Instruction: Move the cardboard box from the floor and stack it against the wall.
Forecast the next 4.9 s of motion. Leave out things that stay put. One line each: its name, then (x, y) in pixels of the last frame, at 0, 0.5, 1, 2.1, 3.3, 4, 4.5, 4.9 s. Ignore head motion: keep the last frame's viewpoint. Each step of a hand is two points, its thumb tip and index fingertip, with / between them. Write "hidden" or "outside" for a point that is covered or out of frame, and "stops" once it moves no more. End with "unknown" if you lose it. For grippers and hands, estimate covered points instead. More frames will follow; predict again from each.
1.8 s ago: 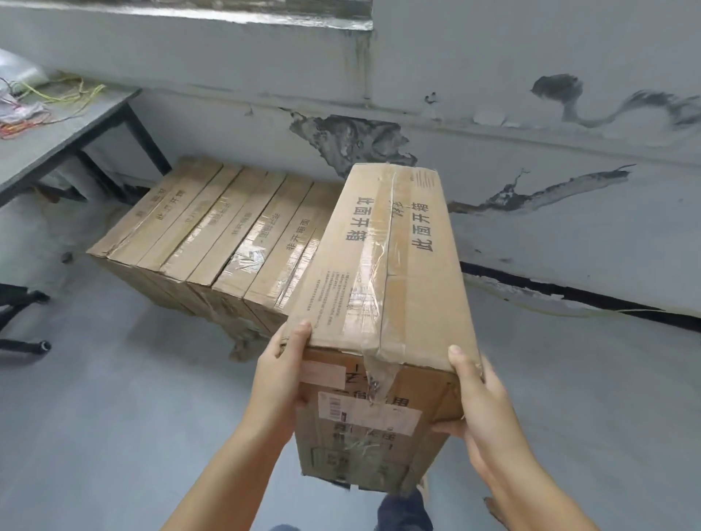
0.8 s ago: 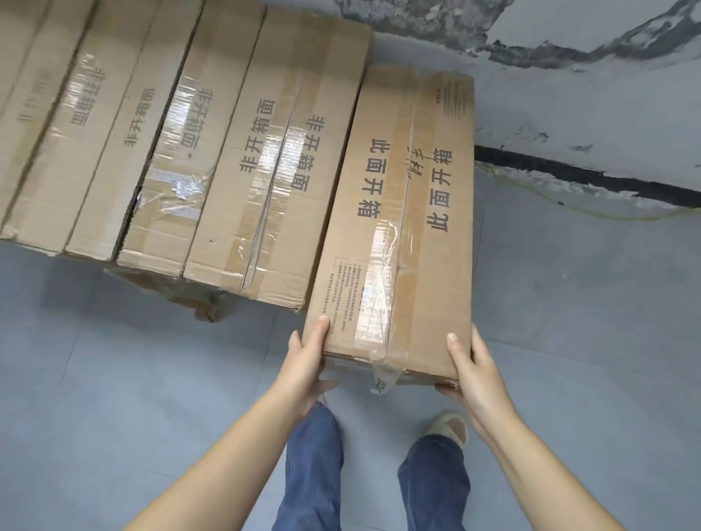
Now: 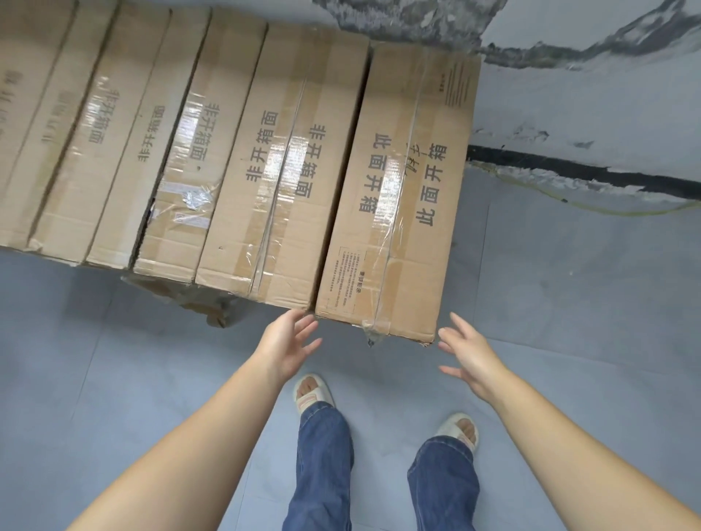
left hand: (304, 312)/(308, 310) outside unknown
right hand: (441, 328)/(450, 311) outside unknown

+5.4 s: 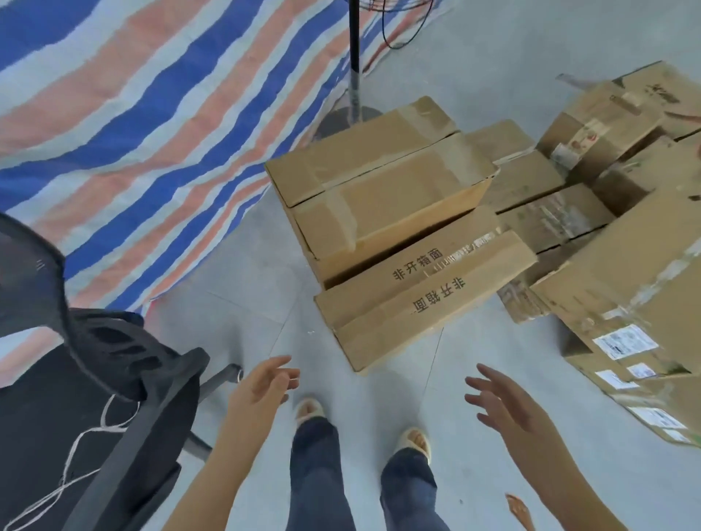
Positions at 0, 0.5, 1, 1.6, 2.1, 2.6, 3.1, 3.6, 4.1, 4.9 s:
narrow cardboard box with black printed text: (425, 287) (441, 290) (444, 305) (454, 322) (449, 323) (479, 349) (464, 413) outside outside hidden
left hand: (282, 372)/(295, 359) (325, 293)/(325, 300) (344, 303)/(348, 301) (400, 299)/(400, 310) (454, 260)/(423, 267) (517, 300)/(509, 308) (506, 520)/(501, 523) outside unknown
right hand: (481, 388)/(472, 367) (373, 345)/(381, 351) (385, 354)/(389, 358) (484, 362)/(473, 352) (516, 315)/(511, 333) (602, 343)/(598, 344) (642, 506)/(620, 472) outside unknown

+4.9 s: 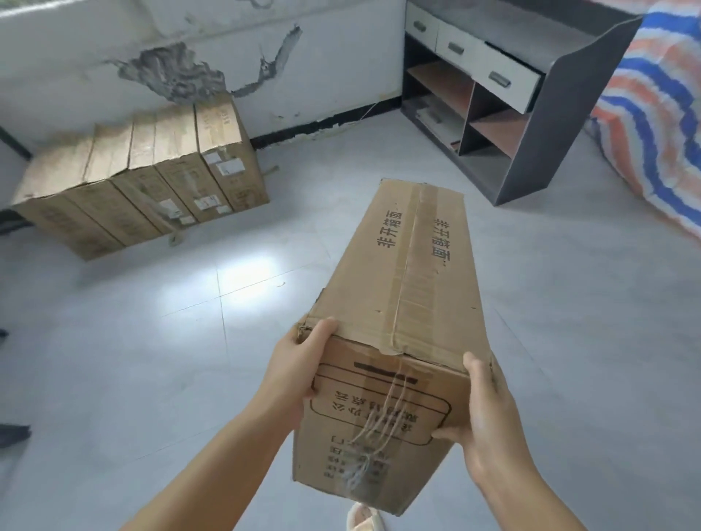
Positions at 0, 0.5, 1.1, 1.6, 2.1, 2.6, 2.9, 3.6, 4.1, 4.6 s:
narrow cardboard box with black printed text: (396, 334) (360, 244) (338, 172) (309, 119) (289, 101) (275, 134) (268, 135) (263, 129) stops
left hand: (335, 318)/(338, 322) (308, 192)/(312, 198) (296, 110)/(299, 113) (258, 47)/(260, 51) (250, 37)/(251, 41) (251, 107)/(251, 112) (249, 122)/(253, 131) (238, 132)/(239, 138) (219, 61)/(221, 59) (221, 43)/(222, 32)
right hand: (467, 353)/(459, 341) (407, 194)/(404, 193) (364, 99)/(359, 100) (318, 48)/(317, 51) (295, 36)/(294, 39) (284, 96)/(284, 90) (281, 113)/(284, 110) (276, 123)/(284, 126) (266, 53)/(264, 48) (293, 22)/(297, 21)

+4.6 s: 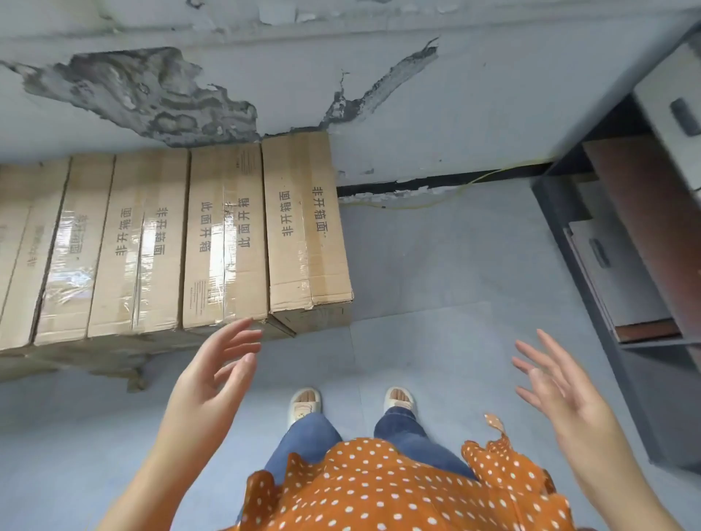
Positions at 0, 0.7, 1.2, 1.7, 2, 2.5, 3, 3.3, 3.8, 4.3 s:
left hand: (251, 357)/(258, 323) (302, 374)/(333, 366) outside unknown
right hand: (535, 374)/(534, 328) outside outside unknown

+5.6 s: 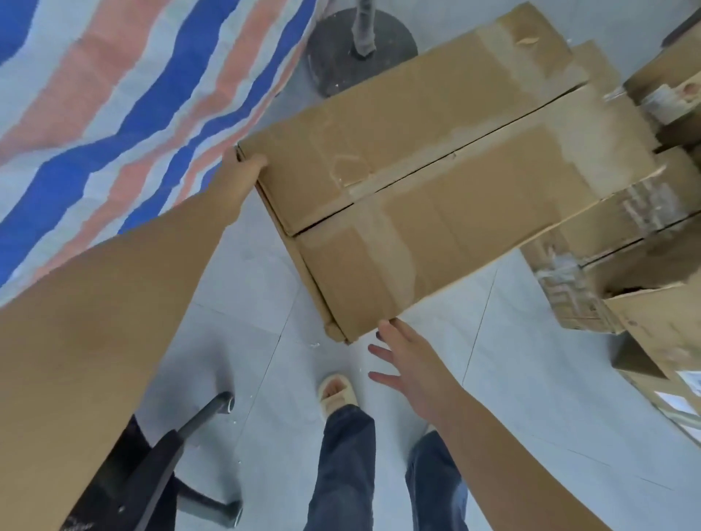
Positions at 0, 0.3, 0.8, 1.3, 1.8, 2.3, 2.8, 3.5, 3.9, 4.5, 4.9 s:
large wide cardboard box with loose top flaps: (438, 175) (454, 197) (468, 257) (496, 245) (500, 322) (487, 364) outside outside outside outside hidden
left hand: (263, 159)/(254, 148) (267, 178)/(264, 185) (333, 340)/(329, 335) (418, 325)/(415, 309) (660, 515)/(620, 461) outside unknown
right hand: (378, 321)/(378, 314) (406, 340)/(402, 338) (537, 411)/(517, 408) (661, 412)/(641, 401) outside outside unknown

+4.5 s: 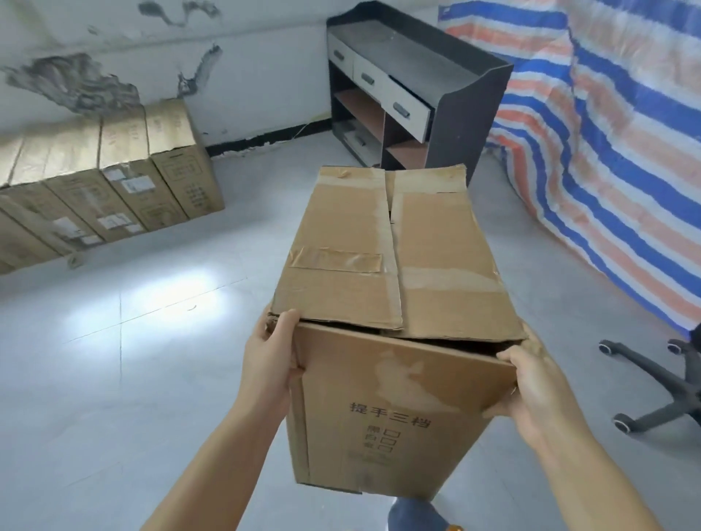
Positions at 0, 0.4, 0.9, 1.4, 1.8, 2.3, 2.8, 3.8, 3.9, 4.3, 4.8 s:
large wide cardboard box with loose top flaps: (392, 323) (339, 225) (310, 148) (274, 101) (255, 73) (227, 51) (205, 58) (213, 95) stops
left hand: (298, 311)/(304, 312) (269, 197)/(274, 198) (254, 124)/(257, 118) (218, 70)/(219, 68) (206, 43)/(207, 42) (187, 33)/(189, 30) (164, 44)/(164, 44) (192, 114)/(195, 116) (192, 112)/(195, 118) (188, 111)/(191, 117) (188, 94)/(189, 101)
right hand: (498, 359)/(489, 311) (411, 208)/(397, 183) (367, 119)/(352, 98) (310, 71)/(302, 57) (287, 44)/(279, 34) (255, 26)/(242, 10) (228, 37)/(222, 30) (248, 109)/(252, 108) (247, 108)/(248, 108) (242, 105)/(241, 104) (238, 89)/(244, 93)

